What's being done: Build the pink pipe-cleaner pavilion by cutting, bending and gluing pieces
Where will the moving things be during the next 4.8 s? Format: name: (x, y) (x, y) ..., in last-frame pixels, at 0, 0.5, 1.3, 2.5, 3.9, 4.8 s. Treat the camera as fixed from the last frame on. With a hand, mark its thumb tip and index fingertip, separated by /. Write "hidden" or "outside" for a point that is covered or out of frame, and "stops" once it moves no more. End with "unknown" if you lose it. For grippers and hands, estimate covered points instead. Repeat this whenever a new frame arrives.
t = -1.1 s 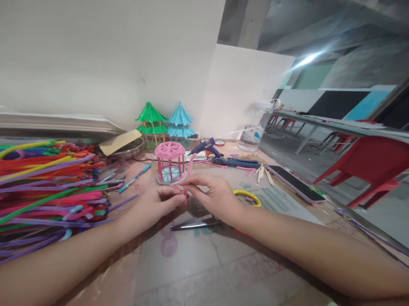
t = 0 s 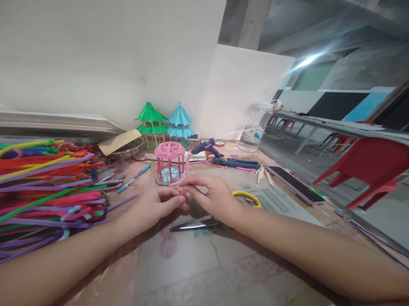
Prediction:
right hand: (184, 187)/(176, 187) (217, 207)/(208, 205) (248, 222)/(220, 211) (177, 205)/(187, 201) (181, 194)/(188, 196) (250, 219)/(221, 213)

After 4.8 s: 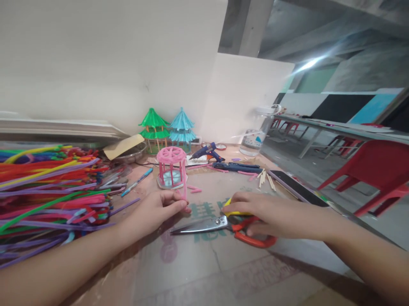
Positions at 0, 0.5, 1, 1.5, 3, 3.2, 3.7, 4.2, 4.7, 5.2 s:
scissors with orange and yellow handles: (224, 222) (226, 223) (231, 182) (225, 191) (223, 196) (223, 196) (228, 189) (229, 207) (238, 203) (238, 203)
pink pipe-cleaner piece: (185, 184) (181, 182) (181, 183) (183, 185) (182, 184) (183, 183) (182, 194) (179, 190) stops
left hand: (190, 203)/(186, 210) (189, 198)/(183, 204) (188, 199)/(186, 204) (190, 202)/(186, 209) (189, 202)/(186, 210) (190, 200)/(186, 209) (189, 199)/(185, 206) (186, 193)/(182, 197) (185, 192)/(180, 191) (184, 193)/(180, 201)
right hand: (251, 224)/(221, 217) (239, 220)/(221, 217) (234, 196)/(225, 186) (226, 205)/(223, 197) (226, 212)/(226, 206) (230, 209)/(226, 207) (226, 206)/(227, 198) (244, 214)/(223, 204) (198, 186)/(191, 186) (185, 186)/(184, 185)

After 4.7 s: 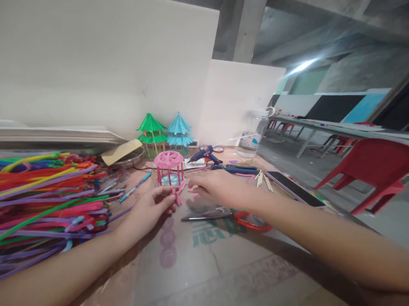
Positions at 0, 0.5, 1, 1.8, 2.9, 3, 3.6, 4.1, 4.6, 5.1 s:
scissors with orange and yellow handles: (227, 213) (227, 213) (227, 213) (227, 213) (227, 213) (227, 213) (227, 213) (227, 213) (229, 211) (231, 190)
left hand: (183, 197)/(179, 195) (183, 198)/(179, 206) (185, 202)/(185, 207) (188, 204)/(184, 213) (187, 207)/(188, 215) (187, 207)/(188, 215) (188, 208)/(187, 214) (187, 208)/(184, 215) (189, 206)/(183, 211) (184, 198)/(180, 205)
right hand: (197, 190)/(190, 191) (184, 191)/(183, 190) (186, 192)/(186, 186) (180, 196)/(186, 198) (181, 200)/(186, 199) (182, 200)/(186, 199) (182, 195)/(185, 197) (222, 207)/(217, 208) (254, 214)/(223, 206) (230, 199)/(219, 195)

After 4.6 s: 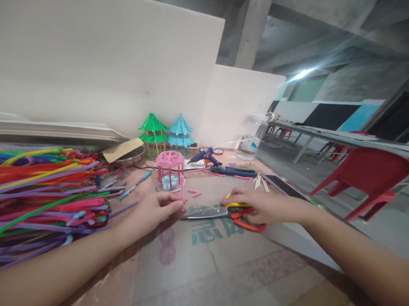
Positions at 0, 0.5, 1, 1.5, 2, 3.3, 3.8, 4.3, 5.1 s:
scissors with orange and yellow handles: (228, 211) (231, 191) (222, 195) (223, 199) (223, 200) (232, 197) (221, 213) (219, 214) (242, 206)
pink pipe-cleaner piece: (182, 192) (177, 188) (182, 190) (186, 194) (186, 194) (185, 202) (182, 200) (184, 201) (187, 204)
left hand: (190, 204)/(183, 210) (185, 196)/(181, 204) (187, 203)/(184, 210) (189, 208)/(186, 215) (189, 209)/(188, 212) (187, 206)/(183, 212) (180, 199)/(181, 201) (146, 189)/(146, 194) (197, 205)/(186, 210)
right hand: (251, 215)/(222, 207) (229, 200)/(219, 195) (218, 213)/(212, 198) (219, 216)/(212, 202) (220, 217)/(220, 209) (231, 217)/(225, 206) (233, 214)/(216, 211) (234, 217)/(216, 212) (191, 210)/(186, 213)

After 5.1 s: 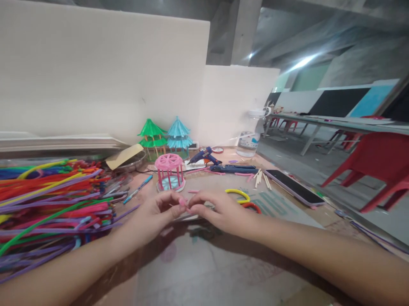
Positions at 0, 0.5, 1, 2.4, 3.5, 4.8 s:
left hand: (191, 204)/(183, 210) (186, 212)/(190, 216) (185, 210)/(187, 215) stops
right hand: (188, 210)/(184, 213) (193, 213)/(197, 220) (191, 213)/(192, 217) (193, 208)/(190, 213) (195, 208)/(191, 213) (190, 212)/(188, 210)

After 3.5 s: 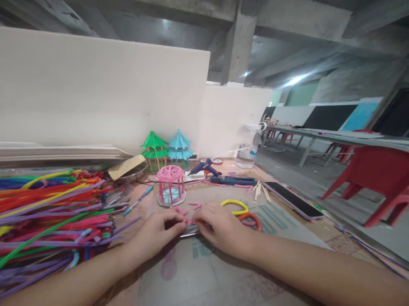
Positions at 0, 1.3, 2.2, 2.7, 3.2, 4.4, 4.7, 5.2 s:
pink pipe-cleaner pavilion frame: (171, 185) (171, 185) (171, 185) (171, 185) (178, 184) (191, 187) (189, 185) (189, 182)
right hand: (197, 220)/(193, 226) (192, 225)/(191, 222) (190, 222)/(188, 228) (189, 199)/(185, 188) (187, 186)/(190, 192) (202, 187)/(194, 190) stops

